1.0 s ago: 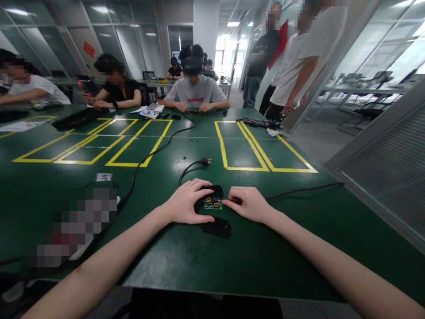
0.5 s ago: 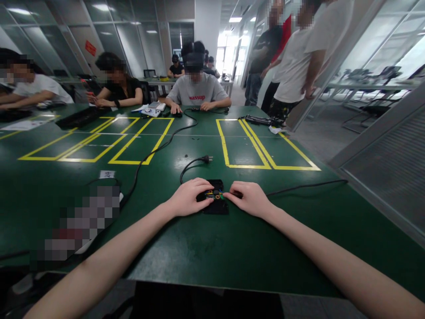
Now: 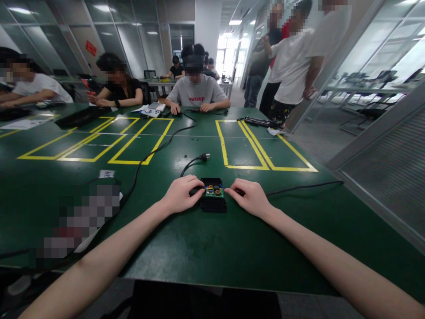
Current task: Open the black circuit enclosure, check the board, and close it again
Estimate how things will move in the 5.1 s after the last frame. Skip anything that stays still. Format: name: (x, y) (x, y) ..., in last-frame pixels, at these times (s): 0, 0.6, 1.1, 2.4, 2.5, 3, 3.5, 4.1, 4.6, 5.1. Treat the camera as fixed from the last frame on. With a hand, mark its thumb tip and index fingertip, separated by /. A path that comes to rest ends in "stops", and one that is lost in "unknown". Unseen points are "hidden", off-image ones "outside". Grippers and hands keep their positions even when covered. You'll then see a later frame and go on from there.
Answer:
green circuit board with attached power cord: (214, 192) (213, 201) (215, 202) (213, 200) (214, 200) (214, 200) (214, 200) (214, 200) (214, 200) hidden
black enclosure lid: (212, 182) (212, 182) (212, 182) (212, 182) (212, 182) (213, 185) (214, 187) (215, 190) (216, 193) (215, 197)
left hand: (202, 190)/(203, 189) (203, 200)/(203, 202) (202, 199)/(202, 201) (199, 185)/(198, 182) (199, 183)/(200, 179) (202, 183)/(206, 178) (205, 187)/(206, 180) (206, 187)/(206, 181) (208, 191)/(208, 187) (208, 192)/(208, 192)
right hand: (224, 188)/(234, 197) (222, 199)/(232, 205) (232, 196)/(228, 202) (226, 190)/(222, 191) (226, 188)/(222, 181) (222, 184)/(218, 181) (223, 188)/(221, 183) (223, 189)/(221, 184) (223, 192)/(222, 187) (221, 194)/(220, 193)

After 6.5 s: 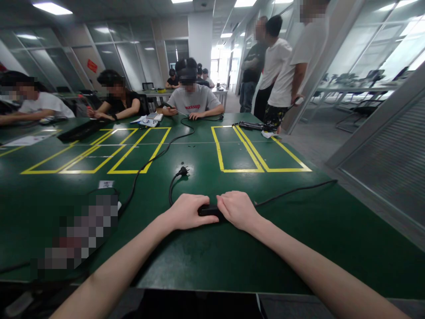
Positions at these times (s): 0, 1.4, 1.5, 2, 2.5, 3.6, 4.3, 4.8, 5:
black enclosure lid: (210, 210) (211, 201) (209, 202) (231, 181) (297, 141) (285, 160) stops
black enclosure base: (210, 215) (210, 207) (208, 208) (230, 184) (295, 145) (282, 166) stops
left hand: (219, 221)/(204, 214) (212, 211)/(204, 201) (212, 211)/(204, 202) (219, 207)/(220, 185) (214, 204)/(219, 195) (211, 205)/(217, 200) (211, 204)/(215, 201) stops
right hand: (214, 198)/(219, 209) (210, 210)/(209, 200) (211, 212)/(210, 202) (230, 187)/(232, 183) (291, 145)/(299, 144) (290, 159)/(287, 162) (278, 165)/(286, 160) unknown

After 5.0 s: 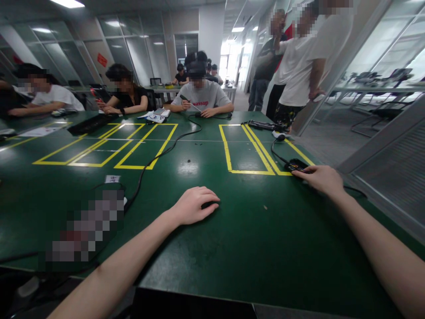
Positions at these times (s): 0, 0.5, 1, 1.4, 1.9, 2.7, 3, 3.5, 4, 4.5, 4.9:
green circuit board with attached power cord: (297, 167) (301, 165) (285, 169) (217, 216) (221, 206) (214, 204) (216, 199) (217, 198) (218, 196) (217, 211) (217, 204)
black enclosure lid: (299, 163) (276, 175) (247, 191) (218, 207) (219, 194) (217, 187) stops
black enclosure base: (296, 171) (295, 173) (278, 174) (217, 229) (228, 228) (228, 228) (228, 228) (228, 228) (228, 228) (228, 228) (222, 214)
left hand: (218, 206)/(221, 205) (218, 206)/(220, 205) (218, 206)/(220, 205) (225, 225)/(225, 205) (219, 222)/(222, 201) (209, 204)/(212, 196) (207, 197)/(211, 196) (206, 193)/(208, 194) (209, 194)/(206, 196) (209, 210)/(206, 209) (203, 203)/(205, 203)
right hand: (294, 170)/(300, 174) (302, 168)/(306, 170) (281, 172)/(286, 170) (220, 224)/(216, 215) (227, 208)/(221, 202) (219, 207)/(217, 200) (221, 205)/(215, 191) (227, 199)/(224, 192) (232, 194)/(232, 198) (230, 208)/(229, 210) (231, 204)/(229, 204)

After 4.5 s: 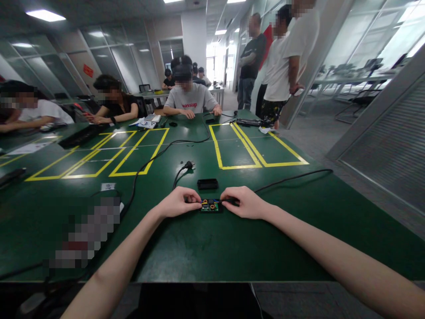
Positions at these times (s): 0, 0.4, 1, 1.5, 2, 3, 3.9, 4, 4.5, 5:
green circuit board with attached power cord: (211, 206) (210, 201) (210, 202) (210, 197) (209, 196) (209, 196) (209, 196) (209, 196) hidden hidden
black enclosure lid: (208, 184) (208, 184) (208, 184) (208, 184) (206, 183) (208, 185) (209, 184) (209, 185) (208, 192) (212, 193)
black enclosure base: (212, 211) (210, 205) (209, 206) (210, 202) (210, 201) stops
left hand: (203, 207)/(201, 206) (198, 201)/(200, 201) (198, 200)/(200, 203) (199, 196)/(198, 200) (201, 198)/(202, 188) (202, 204)/(203, 177) (202, 204)/(203, 178) (202, 204)/(203, 179) (202, 200)/(199, 194) (203, 197)/(202, 194)
right hand: (223, 203)/(222, 205) (224, 199)/(222, 200) (221, 206)/(218, 200) (222, 198)/(218, 200) (217, 195)/(211, 184) (220, 188)/(216, 186) (219, 188)/(212, 179) (219, 188)/(212, 179) (215, 191)/(213, 191) (215, 203)/(216, 194)

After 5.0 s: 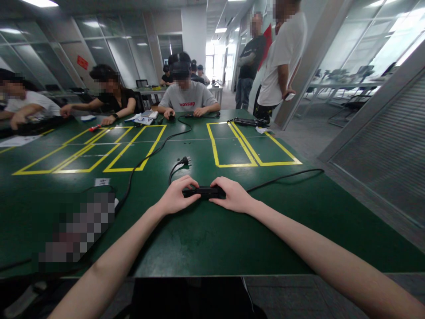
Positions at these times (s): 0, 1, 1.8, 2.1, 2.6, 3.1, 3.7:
black enclosure lid: (209, 191) (209, 194) (211, 198) (211, 201) (214, 197) (218, 193) (251, 154)
black enclosure base: (209, 197) (209, 199) (211, 205) (211, 206) (214, 202) (218, 199) (251, 159)
left hand: (199, 194)/(199, 191) (206, 201)/(210, 193) (206, 192)/(202, 199) (208, 193)/(203, 199) (209, 196)/(204, 196) (216, 201)/(217, 188) (213, 199)/(216, 188)
right hand: (211, 200)/(212, 192) (210, 200)/(209, 196) (209, 210)/(207, 198) (208, 196)/(210, 201) (209, 199)/(205, 197) (217, 191)/(217, 187) (249, 162)/(254, 160)

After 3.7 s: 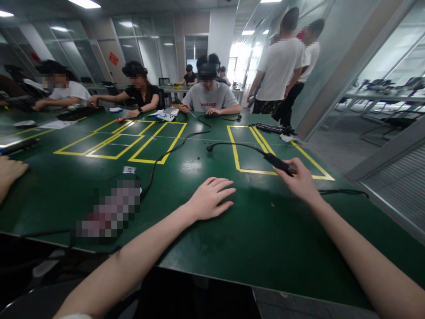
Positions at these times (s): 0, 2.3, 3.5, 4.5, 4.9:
green circuit board with attached power cord: hidden (294, 171) (228, 199) (223, 201) (223, 199)
black enclosure lid: (277, 161) hidden (226, 189) (222, 188) (220, 186)
black enclosure base: (276, 166) (287, 172) (223, 218) stops
left hand: (233, 202)/(236, 191) (228, 203)/(230, 201) (227, 219)/(227, 196) (220, 205)/(223, 191) (210, 195)/(213, 193)
right hand: (273, 169)/(279, 167) (291, 172)/(296, 172) (229, 206)/(228, 198) (228, 202)/(223, 198) (231, 200)/(225, 197)

